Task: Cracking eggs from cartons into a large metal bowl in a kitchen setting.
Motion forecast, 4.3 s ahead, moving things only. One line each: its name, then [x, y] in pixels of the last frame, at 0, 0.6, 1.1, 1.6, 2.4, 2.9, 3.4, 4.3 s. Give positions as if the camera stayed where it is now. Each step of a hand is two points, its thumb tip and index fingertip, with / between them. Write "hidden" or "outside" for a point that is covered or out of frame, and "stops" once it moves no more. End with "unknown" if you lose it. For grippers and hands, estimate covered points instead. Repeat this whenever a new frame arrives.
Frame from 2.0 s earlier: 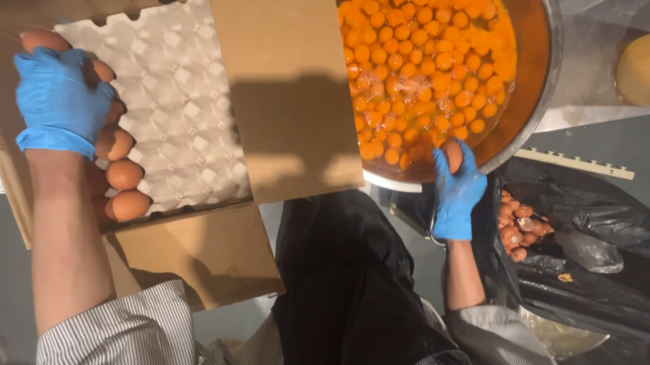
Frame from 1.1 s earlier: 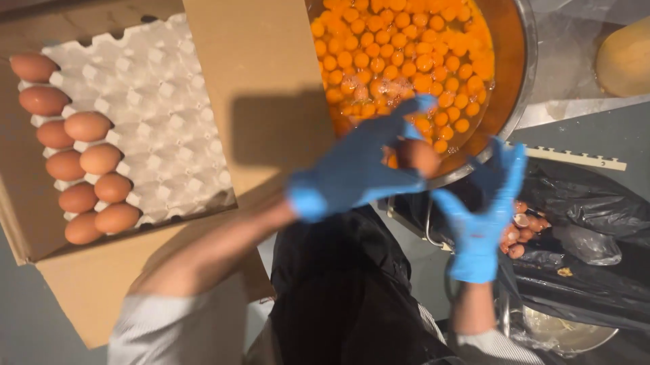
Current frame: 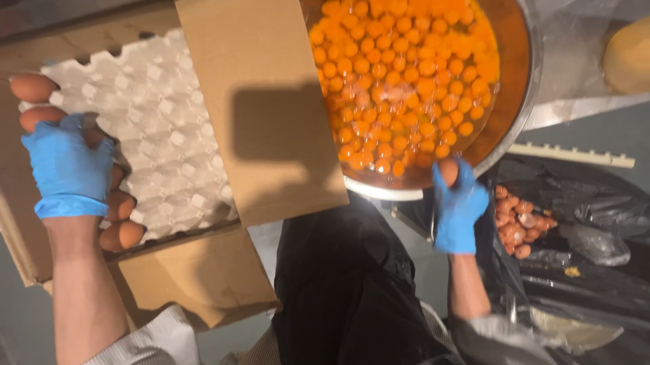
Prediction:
brown egg: [448, 170] [531, 145] hidden hidden hidden hidden hidden hidden
brown egg: [94, 137] [95, 127] [459, 162] [432, 139] hidden hidden hidden hidden
brown egg: [115, 175] [115, 175] [115, 175] [102, 165] [421, 182] [432, 129] [550, 191] hidden
brown egg: [120, 206] [120, 206] [120, 206] [120, 206] [120, 206] [117, 195] [179, 150] [425, 134]
brown egg: [122, 235] [122, 235] [122, 235] [122, 235] [122, 235] [122, 235] [127, 226] [133, 218]
left hand: [102, 149]/[83, 129] [109, 135]/[83, 102] [463, 178]/[472, 97] [120, 169]/[95, 137] [425, 199]/[426, 131] [135, 211]/[117, 186] [196, 180]/[182, 128] [142, 226]/[134, 197]
right hand: [434, 165]/[452, 156] [544, 146]/[531, 138] [433, 182]/[495, 147] [417, 137]/[433, 124] [406, 182]/[447, 154] [420, 126]/[437, 119] [541, 176]/[554, 168] [410, 130]/[432, 117]

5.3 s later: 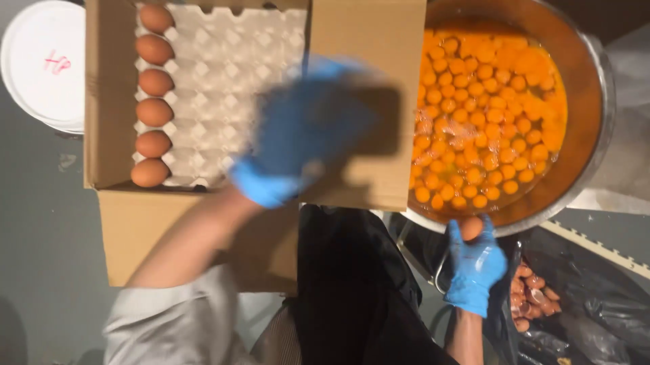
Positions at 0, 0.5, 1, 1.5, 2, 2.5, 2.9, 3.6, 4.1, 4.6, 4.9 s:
brown egg: [470, 227] [500, 156] [584, 211] hidden hidden hidden hidden hidden hidden hidden hidden
brown egg: [155, 17] [146, 15] [289, 68] [523, 216] [492, 167] [581, 260] hidden hidden hidden hidden hidden
brown egg: [153, 49] [153, 49] [153, 49] [153, 49] [156, 32] [355, 87] [493, 211] [469, 206] [568, 222] hidden hidden
brown egg: [154, 81] [154, 81] [154, 81] [154, 81] [154, 81] [154, 81] [154, 81] [148, 76] [190, 62] [503, 216] [474, 207]
left hand: [343, 117]/[351, 71] [155, 29]/[134, 10] [289, 89]/[285, 46] [520, 224]/[531, 159] [162, 44]/[142, 29] [350, 114]/[348, 92] [455, 208]/[466, 127] [156, 88]/[148, 82] [206, 78]/[181, 31] [496, 228]/[520, 150] [213, 71]/[181, 35]
right hand: [460, 218]/[486, 212] [485, 152]/[519, 137] [570, 203]/[590, 196] [490, 211]/[550, 195] [477, 158]/[493, 152] [551, 248]/[587, 254] [468, 198]/[502, 189] [455, 195]/[482, 191] [552, 208]/[574, 204] [467, 212]/[517, 190] [456, 198]/[479, 193]

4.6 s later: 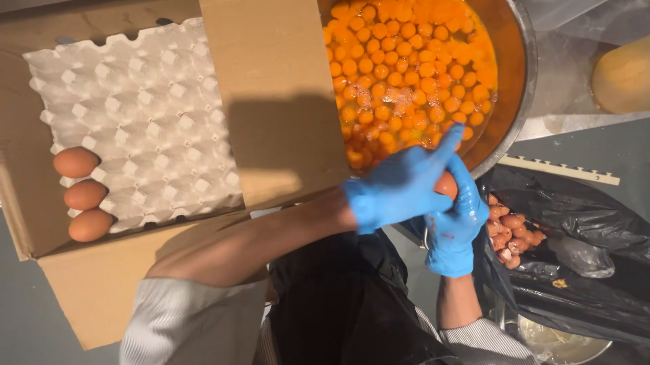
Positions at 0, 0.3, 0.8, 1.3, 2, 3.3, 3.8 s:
brown egg: [445, 187] [429, 181] [438, 122] [546, 211] hidden hidden hidden
brown egg: [76, 161] [81, 154] [85, 147] [343, 100] [423, 189] hidden hidden
brown egg: [85, 194] [85, 194] [85, 194] [85, 194] hidden [431, 175] [439, 122]
brown egg: [90, 225] [90, 225] [90, 225] [90, 225] hidden hidden [95, 203]
left hand: [445, 199]/[452, 119] [137, 101]/[92, 71] [103, 156]/[99, 152] [340, 136]/[343, 72] [165, 145]/[117, 105] [166, 165]/[121, 123] [111, 211]/[80, 201]
right hand: [421, 188]/[459, 158] [416, 175]/[436, 166] [434, 120]/[447, 108] [530, 201]/[557, 199] [414, 179]/[427, 172] [416, 170]/[438, 163] [432, 119]/[453, 101]

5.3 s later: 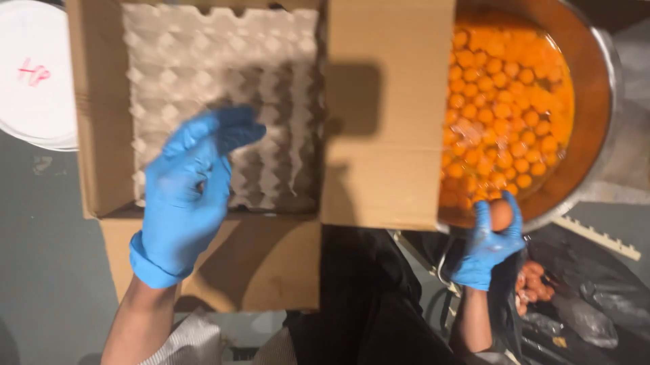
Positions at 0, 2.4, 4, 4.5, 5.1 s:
gray pulp egg tray: [223, 109] outside outside outside hidden

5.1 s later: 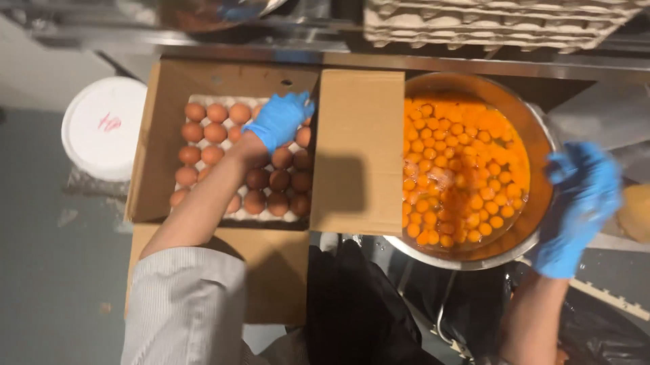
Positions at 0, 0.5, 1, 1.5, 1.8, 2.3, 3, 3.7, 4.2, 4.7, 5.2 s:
brown egg: hidden [369, 189] [473, 240] [506, 202] hidden hidden hidden hidden hidden hidden hidden
brown egg: [303, 136] [303, 136] [303, 136] [300, 121] [377, 147] [463, 247] [567, 306] hidden hidden hidden hidden
brown egg: [303, 159] [303, 159] [303, 159] [303, 159] [303, 159] [303, 159] [321, 128] [471, 229] [551, 295] hidden hidden
brown egg: [282, 157] [282, 157] [282, 157] [282, 157] [282, 157] [282, 157] [282, 157] [282, 157] [277, 162] [443, 218] [465, 207]
left hand: [301, 123]/[308, 117] [360, 212]/[372, 155] [299, 133]/[302, 113] [302, 135]/[310, 116] [378, 171]/[384, 142] [375, 170]/[385, 139] [321, 139]/[329, 111] [297, 168]/[307, 149] [277, 168]/[280, 153] [437, 216]/[443, 178] [285, 185]/[291, 174]
right hand: [596, 161]/[580, 151] [436, 258]/[472, 233] [460, 233]/[476, 231] [494, 196]/[513, 189] [561, 288]/[602, 294] [455, 239]/[473, 238] [561, 290]/[595, 299] [457, 227]/[471, 224] [544, 285]/[568, 286] [427, 231]/[464, 202] [453, 202]/[472, 199]

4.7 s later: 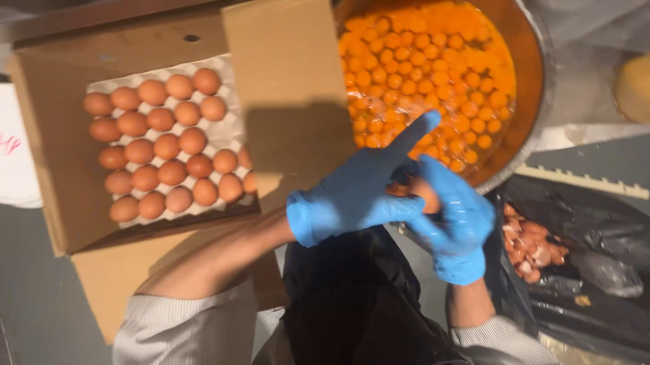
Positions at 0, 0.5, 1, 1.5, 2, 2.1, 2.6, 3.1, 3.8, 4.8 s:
brown egg: [424, 195] [455, 146] [483, 113] [463, 107] [475, 108] [488, 91] hidden hidden hidden hidden
brown egg: [246, 157] [246, 157] [246, 157] [246, 157] [246, 157] hidden hidden hidden [226, 159] [467, 147]
left hand: [414, 200]/[419, 143] [236, 165]/[241, 150] [240, 160]/[240, 140] [454, 125]/[482, 76] [461, 90]/[506, 51] [459, 92]/[514, 43] [226, 165]/[225, 145] [226, 179]/[236, 156] [218, 167]/[221, 158] [243, 188]/[245, 177]
right hand: [409, 201]/[451, 163] [441, 142]/[464, 134] [486, 104]/[496, 89] [483, 102]/[474, 88] [459, 104]/[457, 119] [488, 106]/[482, 119] [532, 218]/[558, 212] [424, 167]/[427, 154] [568, 234]/[580, 235] [457, 138]/[478, 126]

